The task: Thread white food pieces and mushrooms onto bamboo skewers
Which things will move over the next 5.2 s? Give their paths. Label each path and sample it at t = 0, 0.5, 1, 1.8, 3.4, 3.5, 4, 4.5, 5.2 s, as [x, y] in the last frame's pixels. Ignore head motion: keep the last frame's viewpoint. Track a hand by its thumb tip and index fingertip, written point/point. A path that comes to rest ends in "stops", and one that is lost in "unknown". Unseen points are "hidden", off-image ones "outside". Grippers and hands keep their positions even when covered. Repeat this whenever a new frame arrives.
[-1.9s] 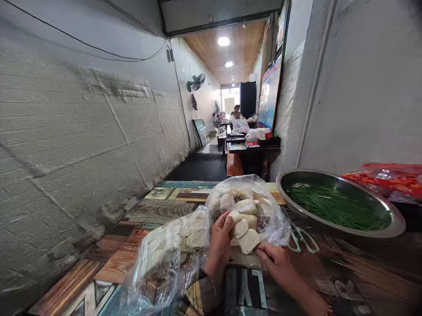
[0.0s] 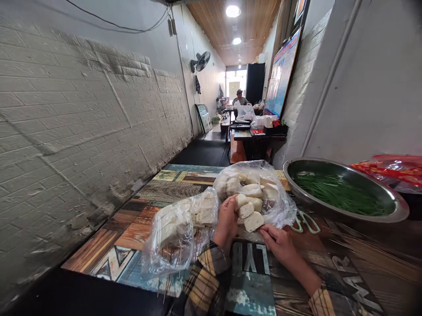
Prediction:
bamboo skewer: [261, 231] [266, 229] [272, 231] [210, 263] hidden hidden hidden hidden hidden
white bun slice: [254, 222] [257, 218] [265, 218] [202, 245] hidden hidden hidden hidden hidden
white bun slice: [246, 211] [249, 206] [258, 205] [195, 232] hidden hidden hidden hidden hidden
white bun slice: [240, 201] [242, 199] [253, 195] [187, 223] hidden hidden hidden hidden hidden
clear plastic bag of finished skewers: [179, 231] [179, 231] [179, 231] [173, 245] [194, 226] stops
left hand: [239, 198]/[242, 196] [232, 194]/[239, 194] [218, 261]/[211, 229] [153, 233]/[163, 228] unknown
right hand: [262, 230]/[258, 237] [266, 231]/[262, 234] [274, 236]/[269, 233] [206, 262]/[208, 268] [305, 231]/[296, 229] [325, 226]/[315, 223] [344, 229]/[341, 233] [328, 229]/[325, 231] [294, 241]/[291, 244]

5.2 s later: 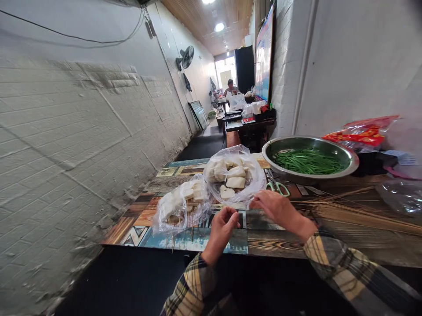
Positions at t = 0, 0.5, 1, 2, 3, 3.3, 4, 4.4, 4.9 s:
bamboo skewer: [254, 203] [238, 203] [248, 194] [246, 192] stops
white bun slice: [228, 194] [228, 194] [228, 193] [231, 177] [231, 179] [233, 179] [237, 183] stops
left hand: [239, 212]/[237, 216] [228, 195]/[226, 205] [225, 192]/[223, 189] [231, 176]/[230, 174] [231, 179]/[228, 176] [234, 179]/[230, 176] [236, 182]/[234, 177] stops
right hand: [257, 202]/[256, 205] [237, 203]/[236, 208] [244, 190]/[244, 194] [244, 189]/[241, 193] [243, 194]/[238, 193] [243, 193]/[241, 197] stops

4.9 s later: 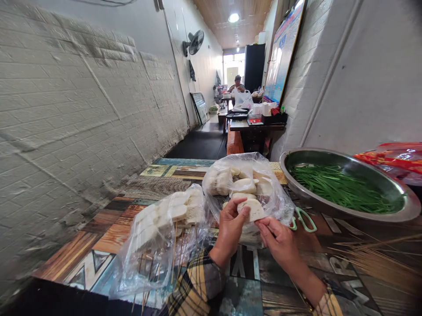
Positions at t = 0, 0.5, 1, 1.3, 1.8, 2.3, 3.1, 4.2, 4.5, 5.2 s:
bamboo skewer: [260, 225] [262, 226] [262, 225] [262, 225] [256, 225] [257, 221] [258, 221] [266, 232] [266, 238] [258, 228]
white bun slice: [251, 210] [253, 211] [254, 211] [253, 211] [245, 204] [247, 200] [249, 200] [258, 215] [257, 220] [251, 215]
left hand: [249, 208]/[247, 201] [251, 209]/[249, 203] [252, 208]/[250, 204] [252, 208]/[249, 203] [241, 201]/[238, 196] [242, 199]/[237, 196] [245, 200]/[239, 198] [253, 212]/[248, 208] [248, 217]/[243, 202] [246, 203]/[241, 191]
right hand: [258, 224]/[257, 232] [259, 223]/[258, 232] [260, 222]/[260, 233] [259, 222]/[258, 231] [257, 226]/[253, 232] [259, 224]/[253, 229] [259, 223]/[255, 229] [266, 228]/[263, 238] [266, 235]/[261, 241] [258, 225]/[254, 232]

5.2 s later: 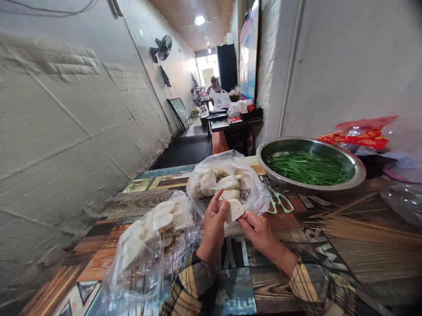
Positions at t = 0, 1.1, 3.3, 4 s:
bamboo skewer: [241, 221] [267, 201] [263, 210] [262, 203]
white bun slice: [233, 211] [262, 184] [258, 191] [257, 188]
white bun slice: hidden hidden [207, 217] [221, 206]
clear plastic bag of buns: [226, 184] [225, 194] [237, 198] [237, 198]
left hand: [226, 200]/[222, 190] [236, 182]/[234, 189] [215, 220]/[209, 214] [227, 211]/[220, 203]
right hand: [240, 218]/[238, 225] [265, 193]/[257, 198] [263, 204]/[257, 207] [262, 196]/[255, 204]

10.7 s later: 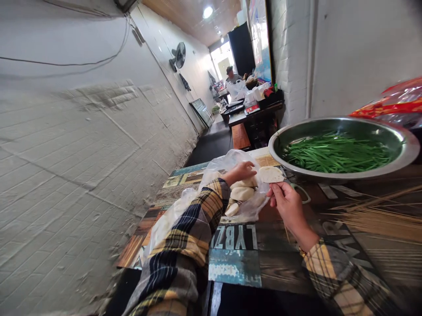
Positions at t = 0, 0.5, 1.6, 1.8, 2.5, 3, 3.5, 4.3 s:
bamboo skewer: [274, 191] [272, 194] [267, 199] [267, 200] [264, 198] [264, 199] [257, 204] [267, 195]
white bun slice: [271, 175] [268, 177] [260, 184] [260, 185] [257, 183] [257, 184] [250, 189] [262, 178]
white bun slice: [224, 207] [224, 207] [224, 207] [224, 207] [223, 189] [225, 195] [227, 197] [234, 208]
left hand: [255, 173]/[256, 169] [236, 200]/[241, 197] [215, 221]/[219, 215] [223, 213]/[224, 206] [220, 188]/[225, 186] [226, 196]/[226, 191] [225, 198]/[227, 191] [236, 206]/[239, 205]
right hand: [272, 184]/[269, 188] [271, 186]/[267, 191] [263, 192]/[261, 197] [262, 192]/[261, 198] [259, 192]/[260, 197] [258, 192]/[259, 196] [252, 197]/[255, 202] [262, 189]/[264, 192]

